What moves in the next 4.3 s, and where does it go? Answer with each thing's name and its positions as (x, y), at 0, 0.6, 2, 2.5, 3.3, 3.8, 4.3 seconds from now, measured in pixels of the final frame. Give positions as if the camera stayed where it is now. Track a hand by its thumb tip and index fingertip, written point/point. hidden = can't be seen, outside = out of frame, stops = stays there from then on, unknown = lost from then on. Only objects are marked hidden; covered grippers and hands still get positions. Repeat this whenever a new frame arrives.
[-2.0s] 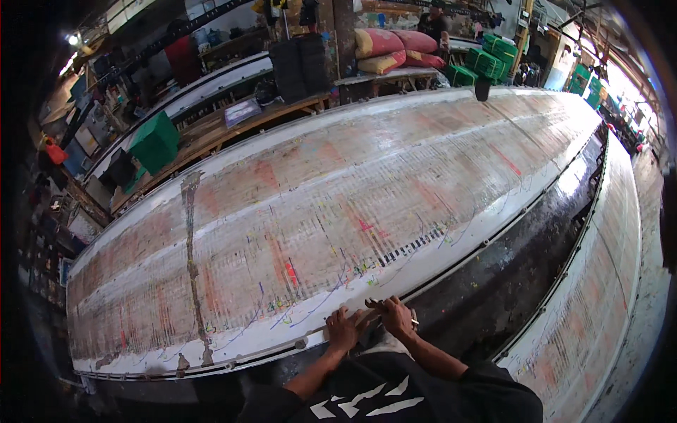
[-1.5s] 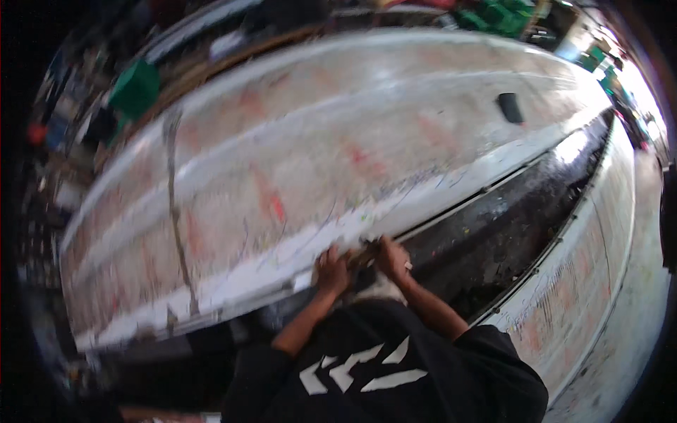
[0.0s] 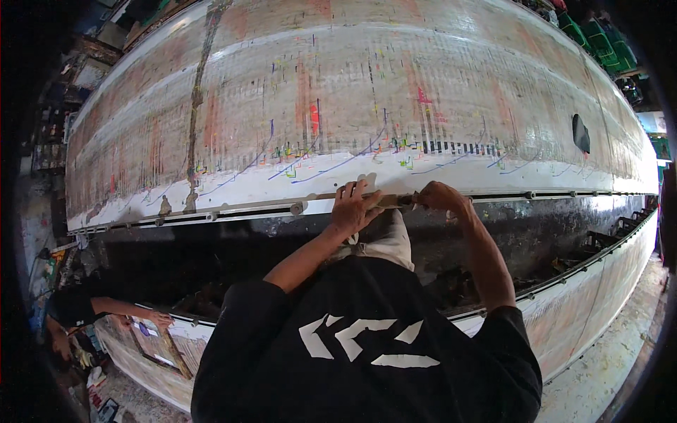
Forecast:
metal wrench: (414, 199) (413, 205) (516, 192) (487, 191) (485, 192) (485, 189) (489, 198)
flat metal spacer gauge: (349, 204) (350, 204) (442, 197) stops
left hand: (381, 210)/(380, 192) (380, 211)/(380, 193) (464, 204)/(461, 188) stops
right hand: (415, 196)/(421, 202) (410, 209)/(414, 219) (515, 196)/(520, 198) (484, 197)/(489, 195) (483, 196)/(489, 197) (483, 195)/(488, 193) (494, 198)/(488, 209)

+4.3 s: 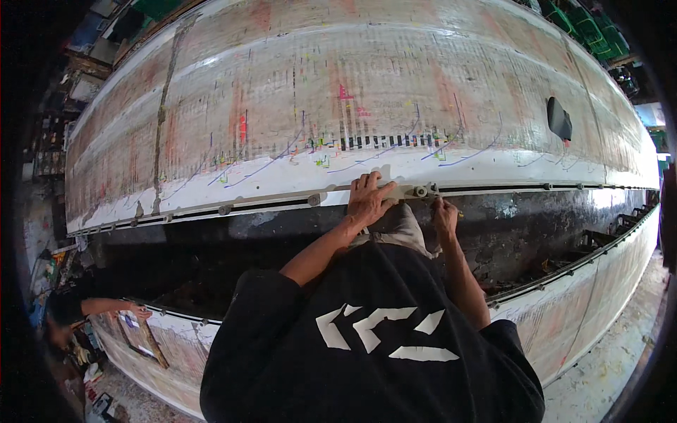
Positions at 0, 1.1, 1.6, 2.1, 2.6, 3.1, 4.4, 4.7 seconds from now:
metal wrench: (436, 195) (427, 193) (424, 199) (418, 205) (406, 206) (407, 204) (496, 179) (499, 183)
flat metal spacer gauge: (365, 196) (367, 196) (365, 198) (366, 201) (369, 188) (384, 145) (450, 187) (450, 187)
left hand: (393, 203)/(393, 184) (395, 202)/(393, 186) (396, 204)/(392, 186) (394, 206)/(390, 188) (383, 193)/(382, 174) (398, 137)/(380, 129) (474, 193)/(471, 178) (471, 194)/(470, 179)
right hand: (441, 195)/(435, 207) (427, 192)/(434, 196) (424, 199)/(420, 213) (419, 204)/(410, 218) (400, 203)/(394, 218) (399, 208)/(401, 214) (493, 184)/(498, 186) (497, 186)/(500, 180)

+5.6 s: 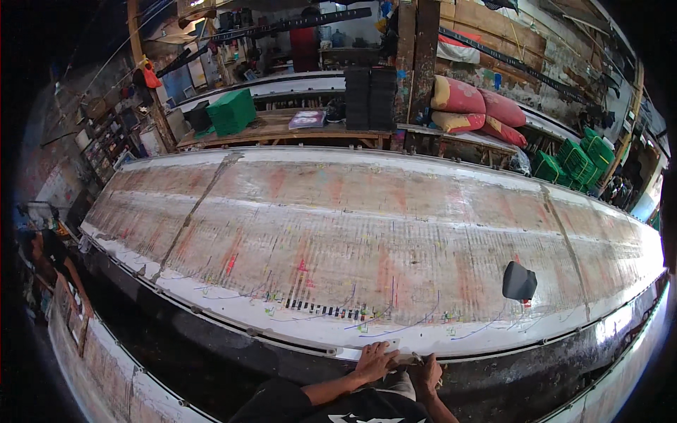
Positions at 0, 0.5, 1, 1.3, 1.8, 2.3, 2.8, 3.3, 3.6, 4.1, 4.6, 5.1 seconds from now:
metal wrench: (421, 362) (439, 361) (425, 361) (423, 363) (420, 365) (439, 358) (447, 365) (504, 363) (540, 338) (508, 343) (511, 340) (485, 345)
flat metal spacer gauge: (374, 356) (374, 352) (374, 357) (374, 356) (373, 357) (370, 356) (372, 356) (389, 343) (455, 350) (449, 356) stops
left hand: (392, 364)/(398, 350) (394, 361)/(397, 347) (396, 364)/(395, 351) (397, 364)/(395, 351) (394, 365)/(396, 351) (392, 364)/(394, 350) (391, 365)/(395, 350) (403, 345)/(401, 331) (469, 350)/(467, 340) (466, 361)/(464, 350) stops
right hand: (419, 363)/(425, 361) (440, 360)/(434, 372) (428, 358)/(433, 363) (424, 361)/(427, 368) (423, 365)/(412, 375) (441, 361)/(432, 373) (438, 364)/(428, 369) (502, 363)/(497, 369) (538, 341)/(541, 343) (509, 347)/(514, 350) (509, 347)/(513, 346) (480, 352)/(486, 354)

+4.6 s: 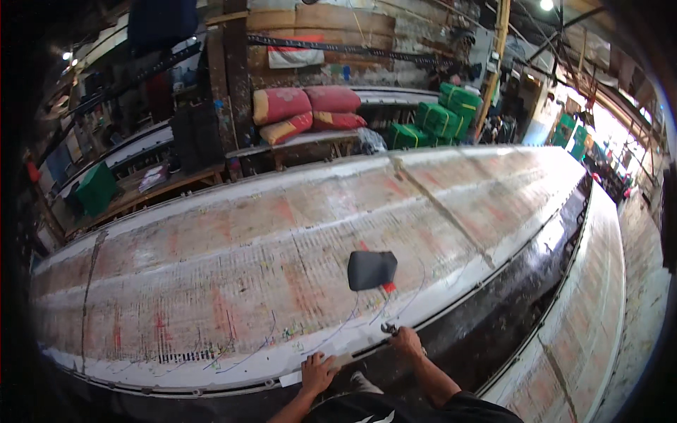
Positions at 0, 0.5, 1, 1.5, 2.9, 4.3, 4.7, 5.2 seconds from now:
metal wrench: (390, 330) (357, 346) (357, 348) (361, 346) (356, 349) (363, 354) (362, 355) (364, 362)
right hand: (390, 339)/(398, 335) (352, 356)/(366, 354) (349, 355)/(363, 356) (357, 353)/(367, 352) (355, 355)/(361, 351) (367, 352)/(381, 355) (363, 353)/(374, 357) (365, 360)/(371, 371)

